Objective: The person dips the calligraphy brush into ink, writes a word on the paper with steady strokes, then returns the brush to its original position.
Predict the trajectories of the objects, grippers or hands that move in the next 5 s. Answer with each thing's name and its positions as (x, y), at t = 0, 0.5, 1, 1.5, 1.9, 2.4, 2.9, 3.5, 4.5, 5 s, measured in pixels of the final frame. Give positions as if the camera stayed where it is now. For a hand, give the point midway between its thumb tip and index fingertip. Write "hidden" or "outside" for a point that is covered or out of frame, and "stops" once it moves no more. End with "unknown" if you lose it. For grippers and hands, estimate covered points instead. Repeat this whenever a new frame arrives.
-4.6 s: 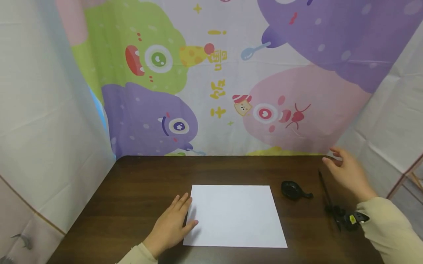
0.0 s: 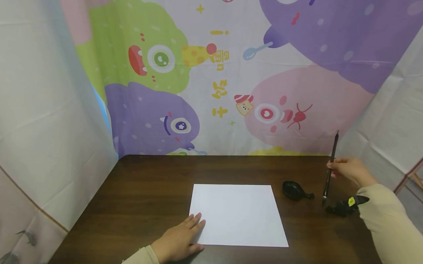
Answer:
dark calligraphy brush: (330, 169) (334, 159) (333, 150) (328, 150) (316, 159) (316, 162) (317, 163) (317, 162) (305, 146) (275, 142)
right hand: (321, 163) (320, 156) (321, 150) (314, 152) (302, 162) (301, 165) (303, 165) (307, 160) (292, 150) (262, 148)

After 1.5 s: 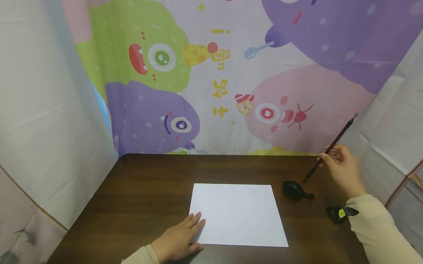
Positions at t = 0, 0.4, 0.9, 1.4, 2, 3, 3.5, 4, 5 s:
dark calligraphy brush: (329, 150) (317, 160) (317, 162) (318, 163) (318, 162) (306, 146) (275, 142) (243, 147) (214, 164)
right hand: (315, 152) (303, 162) (302, 165) (303, 166) (307, 160) (293, 150) (263, 148) (234, 153) (208, 165)

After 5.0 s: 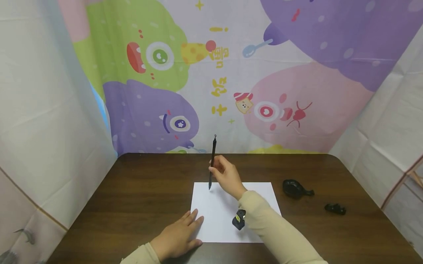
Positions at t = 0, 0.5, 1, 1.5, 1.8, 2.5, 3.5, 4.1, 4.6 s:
dark calligraphy brush: (213, 163) (210, 167) (210, 170) (211, 173) (211, 175) (211, 182) (218, 169) stops
right hand: (207, 164) (206, 168) (206, 171) (206, 174) (206, 177) (207, 184) (212, 172) stops

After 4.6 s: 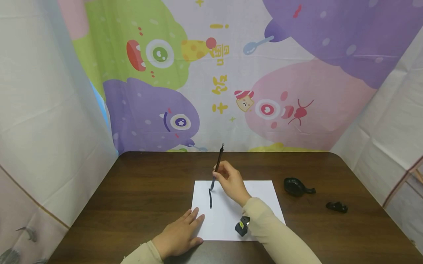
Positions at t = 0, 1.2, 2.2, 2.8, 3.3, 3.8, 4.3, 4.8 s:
dark calligraphy brush: (217, 168) (222, 174) (226, 177) (226, 174) (226, 172) (225, 169) (224, 166) (224, 164)
right hand: (212, 169) (216, 177) (221, 180) (220, 176) (220, 174) (219, 171) (219, 168) (218, 166)

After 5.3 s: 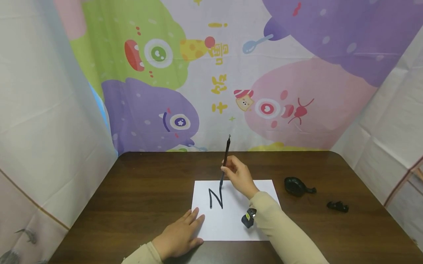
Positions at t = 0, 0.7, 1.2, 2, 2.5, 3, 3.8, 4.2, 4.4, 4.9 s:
dark calligraphy brush: (225, 163) (226, 162) (229, 161) (230, 166) (229, 168) (231, 170) (234, 176) (234, 178) stops
right hand: (219, 164) (220, 163) (223, 163) (224, 167) (223, 170) (224, 172) (228, 179) (228, 181) stops

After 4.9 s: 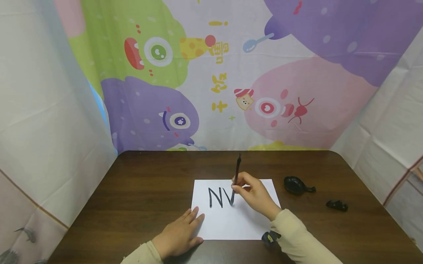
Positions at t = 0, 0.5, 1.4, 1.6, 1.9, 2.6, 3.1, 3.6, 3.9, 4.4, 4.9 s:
dark calligraphy brush: (236, 179) (239, 176) (239, 174) (240, 172) (239, 170) (240, 167) (240, 164) (241, 162) (242, 162) (242, 166) (242, 168)
right hand: (229, 182) (231, 179) (232, 175) (232, 174) (232, 173) (233, 168) (233, 165) (234, 164) (236, 164) (235, 167) (235, 171)

